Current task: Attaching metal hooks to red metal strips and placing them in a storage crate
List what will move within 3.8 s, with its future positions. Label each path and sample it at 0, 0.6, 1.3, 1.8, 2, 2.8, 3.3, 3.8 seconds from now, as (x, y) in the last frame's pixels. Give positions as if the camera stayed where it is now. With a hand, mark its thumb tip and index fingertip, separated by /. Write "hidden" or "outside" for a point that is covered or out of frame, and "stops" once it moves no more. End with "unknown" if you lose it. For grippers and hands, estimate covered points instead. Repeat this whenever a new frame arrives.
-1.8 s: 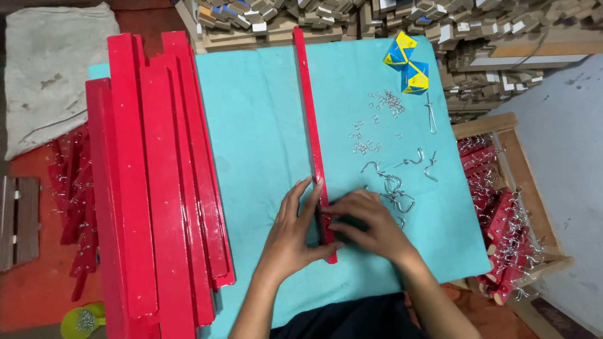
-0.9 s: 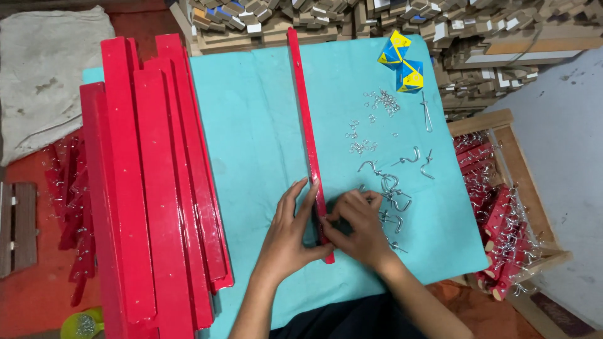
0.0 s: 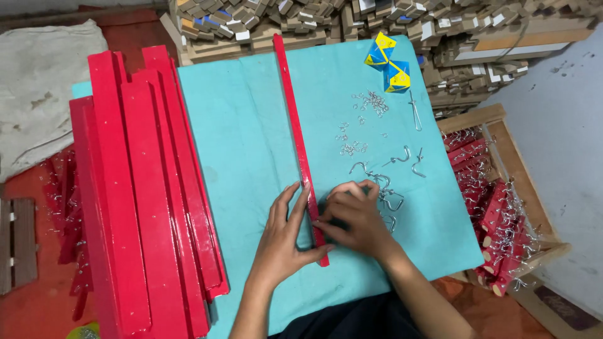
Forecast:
long red strip: (301, 151) (299, 150) (295, 152) (285, 155) stops
metal screw hook: (358, 166) (358, 166) (358, 166) (360, 172) (362, 181) (330, 245) (319, 251) (318, 252)
left hand: (332, 247)/(308, 189) (326, 248)/(307, 189) (326, 249)/(301, 190) (323, 266)/(297, 206) (325, 270)/(299, 206) stops
right hand: (314, 222)/(327, 224) (310, 221)/(327, 227) (316, 225)/(312, 203) (365, 175)/(368, 174) (363, 184)/(369, 184) (338, 244)/(332, 240) (319, 254)/(320, 258) (353, 213)/(359, 203)

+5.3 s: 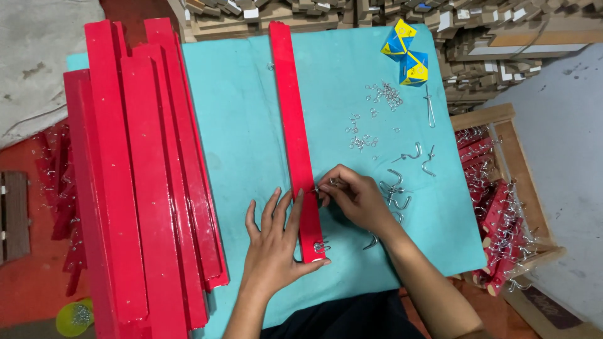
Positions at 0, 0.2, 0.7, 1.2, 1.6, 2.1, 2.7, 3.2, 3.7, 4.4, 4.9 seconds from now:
long red strip: (297, 142) (296, 141) (297, 140) (298, 142) (305, 170) (307, 179) stops
metal screw hook: (320, 247) (321, 245) (319, 245) (320, 245) (327, 284) (326, 297) (332, 296) (330, 295) stops
metal screw hook: (325, 187) (324, 186) (317, 191) (310, 193) (319, 224) (320, 235) stops
metal screw hook: (396, 177) (396, 177) (396, 177) (396, 177) (396, 177) (393, 182) (329, 178) (328, 174) (325, 174) (314, 177) (315, 177)
small screw eye: hidden hidden hidden hidden (300, 247) (301, 259) stops
left hand: (332, 262)/(301, 196) (333, 263)/(301, 196) (333, 261)/(301, 198) (334, 262)/(301, 194) (332, 290)/(306, 197) (330, 297)/(308, 198) (333, 289)/(310, 193) stops
right hand: (325, 186)/(323, 189) (325, 184)/(323, 187) (322, 193)/(317, 198) (312, 193)/(312, 198) (325, 228)/(322, 230) (386, 194)/(392, 193) (333, 183)/(326, 178) (330, 177)/(329, 178) (327, 178)/(327, 178) (323, 180)/(324, 185) (332, 175)/(326, 179)

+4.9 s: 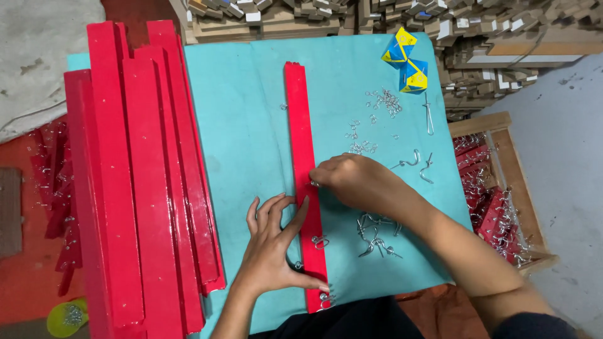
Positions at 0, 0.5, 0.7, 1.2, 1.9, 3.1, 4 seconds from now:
metal screw hook: hidden hidden hidden (366, 201) (324, 221) (317, 122) (316, 121)
left hand: (330, 294)/(310, 202) (330, 291)/(310, 202) (330, 280)/(308, 200) (331, 257)/(307, 192) (304, 218)/(313, 221) (312, 229)/(310, 212) (311, 229)/(310, 212)
right hand: (331, 180)/(325, 184) (313, 183)/(322, 189) (321, 196)/(319, 189) (378, 197)/(375, 196) (328, 216)/(321, 212) (312, 118)/(319, 122) (315, 115)/(322, 124)

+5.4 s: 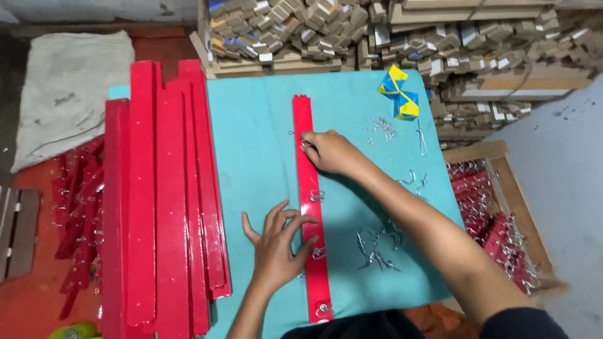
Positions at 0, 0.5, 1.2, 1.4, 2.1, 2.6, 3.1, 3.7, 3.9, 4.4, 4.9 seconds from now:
metal screw hook: (323, 310) (324, 306) (324, 309) (323, 309) (324, 308) (323, 308) (321, 308) (323, 309) (324, 309) (324, 310) (347, 325)
metal screw hook: (318, 253) (320, 250) (319, 253) (319, 253) (319, 251) (318, 251) (318, 251) (319, 253) (318, 253) (318, 253) (301, 255)
metal screw hook: hidden (381, 197) (317, 106) (314, 107) (316, 102) (298, 102) (309, 102) (303, 103) (303, 99) (308, 98) (324, 93)
small screw eye: (301, 275) (302, 272) (301, 273) (301, 273) (301, 273) hidden hidden hidden hidden (301, 275) (329, 283)
left hand: (314, 239)/(314, 225) (315, 235)/(313, 222) (313, 237)/(313, 223) (314, 237)/(313, 223) (314, 235)/(314, 222) (314, 236)/(312, 223) (313, 236)/(311, 222) (314, 237)/(311, 223) (313, 238)/(312, 222) (313, 234)/(315, 224) (299, 235)/(299, 216)
right hand: (304, 147)/(314, 150) (380, 209)/(385, 199) (320, 100)/(320, 98) (314, 104)/(315, 104) (317, 100)/(315, 105) (308, 100)/(301, 103) (318, 95)/(312, 104) (313, 104)/(311, 107) (312, 101)/(307, 107) (332, 165)/(331, 172) (302, 225)/(299, 204)

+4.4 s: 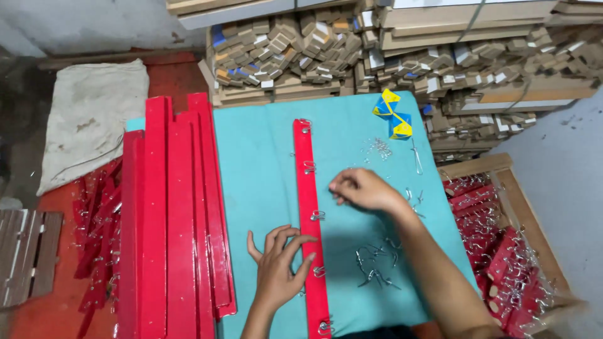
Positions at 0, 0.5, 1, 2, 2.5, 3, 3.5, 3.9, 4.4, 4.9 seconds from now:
long red strip: (310, 219) (301, 217) (404, 232) (530, 241) (513, 231) (545, 233) (509, 236) (524, 241) (504, 239) hidden
metal screw hook: (324, 329) outside outside hidden hidden hidden hidden hidden hidden hidden
metal screw hook: (318, 272) (303, 274) (387, 287) hidden hidden hidden hidden hidden hidden hidden
metal screw hook: (318, 216) (306, 218) (417, 223) hidden hidden hidden hidden hidden hidden hidden
metal screw hook: (309, 168) (309, 165) (440, 177) hidden hidden hidden hidden hidden hidden hidden
metal screw hook: (304, 127) (315, 122) (466, 143) hidden hidden hidden hidden hidden hidden hidden
small screw eye: (302, 294) (328, 302) (358, 312) hidden hidden hidden hidden hidden hidden hidden
left hand: (313, 254)/(315, 244) (300, 255)/(300, 237) (358, 303)/(362, 253) (519, 257)/(522, 245) (507, 235)/(511, 226) (510, 231)/(520, 225) (468, 252)/(486, 240) (477, 260)/(499, 246) (480, 252)/(481, 240) (550, 259)/(557, 246)
right hand: (330, 187)/(330, 192) (303, 244)/(301, 224) (408, 256)/(402, 242) (529, 247)/(519, 244) (496, 245)/(501, 237) (504, 260)/(510, 260) (516, 259)/(517, 261) (525, 257)/(526, 260) (492, 249)/(497, 248) (520, 229)/(516, 222)

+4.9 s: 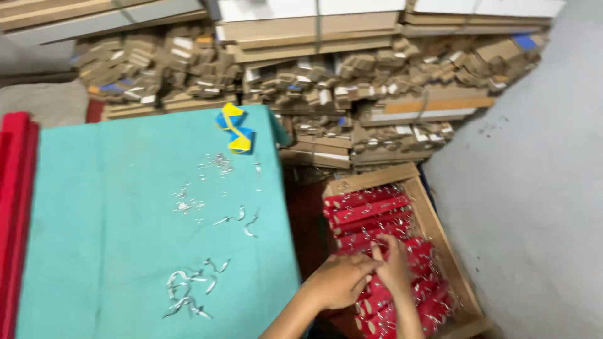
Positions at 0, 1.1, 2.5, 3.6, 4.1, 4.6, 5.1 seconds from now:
long red strip: hidden outside (86, 242) (89, 230) (88, 235) (85, 233) (83, 234)
small screw eye: hidden hidden (180, 184) (132, 154) (120, 159) (123, 155) (124, 155)
left hand: (365, 280)/(381, 264) outside (93, 256)/(96, 223) (94, 249)/(86, 208) (93, 251)/(85, 208) stops
right hand: (373, 244)/(377, 237) (80, 296)/(85, 288) (182, 184)/(183, 185) (134, 155)/(136, 156) (116, 166)/(120, 142) (123, 155)/(131, 162) (125, 154)/(131, 160)

